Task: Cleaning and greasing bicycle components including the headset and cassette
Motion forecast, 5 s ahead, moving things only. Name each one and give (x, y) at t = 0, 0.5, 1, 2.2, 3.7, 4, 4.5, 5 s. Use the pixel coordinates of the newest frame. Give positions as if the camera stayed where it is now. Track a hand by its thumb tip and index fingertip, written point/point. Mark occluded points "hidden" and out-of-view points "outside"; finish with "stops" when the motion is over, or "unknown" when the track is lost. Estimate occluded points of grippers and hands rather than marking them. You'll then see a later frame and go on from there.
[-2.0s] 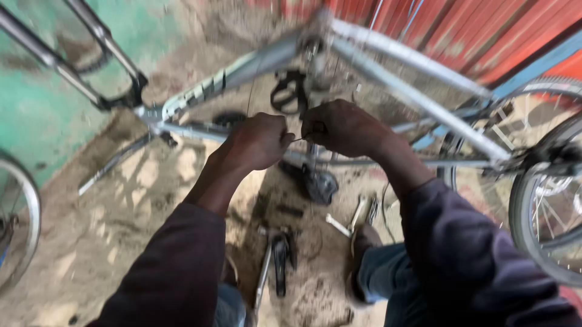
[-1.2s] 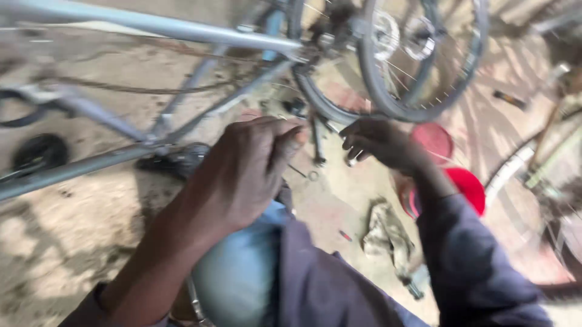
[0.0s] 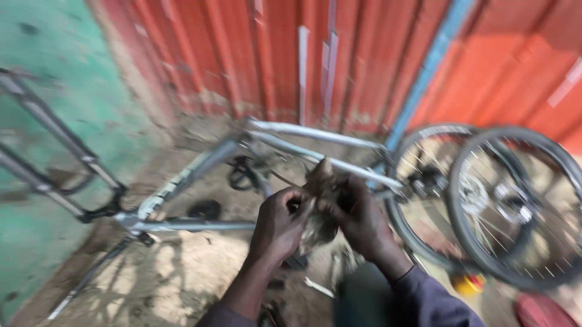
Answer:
dirty grey-brown rag: (318, 207) (190, 234) (214, 161) (221, 165) (223, 210) (222, 223) (257, 215) (354, 224)
left hand: (314, 199)/(310, 206) (234, 196)/(234, 195) (248, 180)/(244, 183) (252, 182)/(251, 184) (239, 183)/(246, 182) (213, 182)/(219, 195) (259, 215)/(254, 196) (334, 220)/(329, 209)
right hand: (315, 208)/(329, 191) (219, 209)/(217, 183) (242, 129)/(247, 119) (248, 142)/(245, 133) (233, 159)/(240, 151) (232, 194)/(224, 182) (256, 201)/(255, 196) (361, 219)/(361, 197)

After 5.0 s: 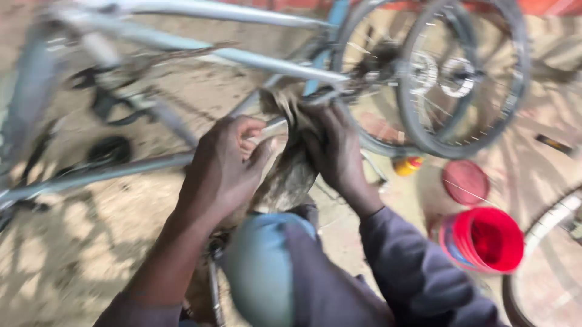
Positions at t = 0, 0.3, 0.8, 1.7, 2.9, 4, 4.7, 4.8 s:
dirty grey-brown rag: (289, 159) (377, 209) (453, 252) (453, 252) hidden hidden hidden hidden
yellowish toothbrush: hidden hidden hidden hidden (169, 180) hidden (90, 138) (73, 134)
left hand: (268, 148)/(260, 131) (508, 202)/(486, 187) outside (466, 301)/(451, 289) (88, 187)/(80, 187) outside outside outside
right hand: (306, 135)/(302, 106) (395, 205)/(405, 192) outside outside (249, 218)/(261, 249) (102, 182)/(91, 177) (103, 123)/(112, 122) (104, 117)/(104, 119)

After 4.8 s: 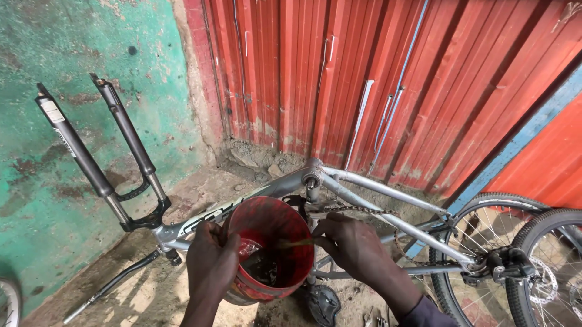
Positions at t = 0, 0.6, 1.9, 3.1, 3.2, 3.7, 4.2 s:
small red bucket with orange label: (266, 250) (275, 250) (280, 257) (283, 261) stops
yellowish toothbrush: (298, 243) (337, 191) (337, 157) (330, 180) (320, 179) stops
left hand: (234, 238)/(226, 239) (243, 238)/(233, 238) (254, 243)/(241, 241) (257, 248)/(243, 244) (259, 249)/(244, 244) stops
right hand: (321, 240)/(318, 241) (367, 181)/(360, 184) (354, 150)/(367, 153) (356, 181)/(354, 182) (345, 179)/(344, 179) (344, 182)/(343, 185) (342, 186)/(342, 187)

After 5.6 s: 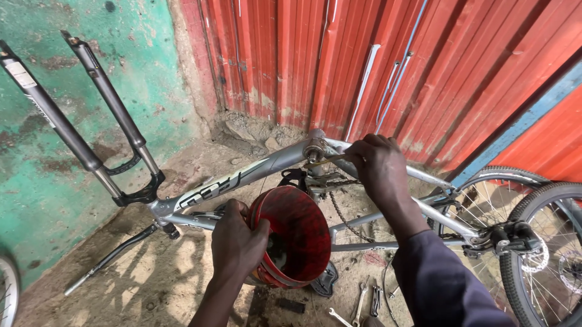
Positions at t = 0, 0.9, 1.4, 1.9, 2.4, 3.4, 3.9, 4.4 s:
yellowish toothbrush: (329, 160) (337, 155) (343, 154) (330, 171) (324, 157) (320, 145) (313, 159) (310, 155)
right hand: (346, 153)/(351, 154) (358, 141)/(358, 147) (371, 144)/(370, 149) (338, 209)/(338, 183) (331, 191)/(329, 164) (325, 122)/(334, 132) (313, 124)/(318, 132) (315, 120)/(316, 126)

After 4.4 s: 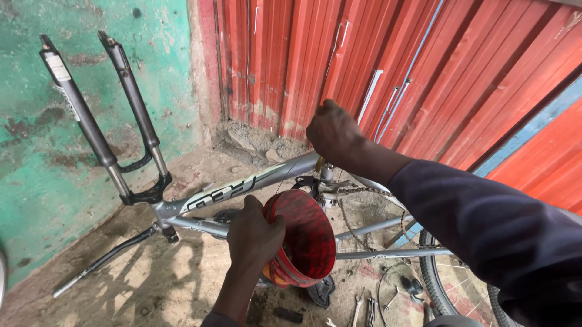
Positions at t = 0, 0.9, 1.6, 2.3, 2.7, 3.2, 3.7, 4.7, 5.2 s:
small red bucket with orange label: (297, 238) (298, 242) (299, 244) (309, 248) (305, 247) (305, 248) (317, 251) (366, 274) (403, 308)
yellowish toothbrush: (320, 163) (329, 156) (341, 194) (352, 178) (383, 158) (332, 182) (384, 190) hidden hidden
left hand: (280, 217)/(262, 213) (280, 218)/(264, 216) (281, 221)/(262, 218) (281, 224)/(263, 221) (279, 223)/(262, 220) (283, 225)/(264, 219) (279, 229)/(261, 220) (297, 240)/(284, 236) (305, 254)/(291, 251)
right hand: (327, 131)/(328, 137) (341, 134)/(350, 141) (360, 198)/(365, 200) (361, 187)/(366, 185) (397, 167)/(399, 166) (339, 189)/(345, 185) (401, 194)/(402, 197) (442, 251)/(437, 253) (382, 275)/(382, 264)

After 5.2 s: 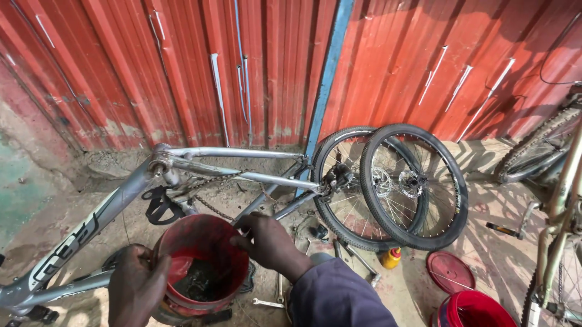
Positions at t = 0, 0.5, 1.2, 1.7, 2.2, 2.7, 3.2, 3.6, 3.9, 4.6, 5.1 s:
dirty grey-brown rag: hidden hidden hidden hidden hidden outside outside outside outside (381, 326) (189, 233)
small red bucket with orange label: (200, 268) (220, 264) (269, 300) (300, 260) (351, 224) (491, 317) outside outside outside hidden hidden
yellowish toothbrush: hidden (266, 234) (263, 289) (303, 251) (337, 216) (472, 297) outside outside outside hidden hidden
left hand: (166, 260)/(155, 264) (184, 257)/(174, 258) (192, 323)/(178, 312) (227, 311)/(215, 298) (267, 277)/(262, 258) outside/(464, 322) outside outside (446, 301)/(437, 293) (373, 260)/(370, 252) (114, 224)/(128, 213)
right hand: (237, 242)/(237, 232) (261, 234)/(259, 235) (293, 278)/(299, 281) (318, 275)/(326, 284) (361, 218)/(373, 220) outside outside outside outside (387, 292)/(382, 302) (243, 165)/(253, 174)

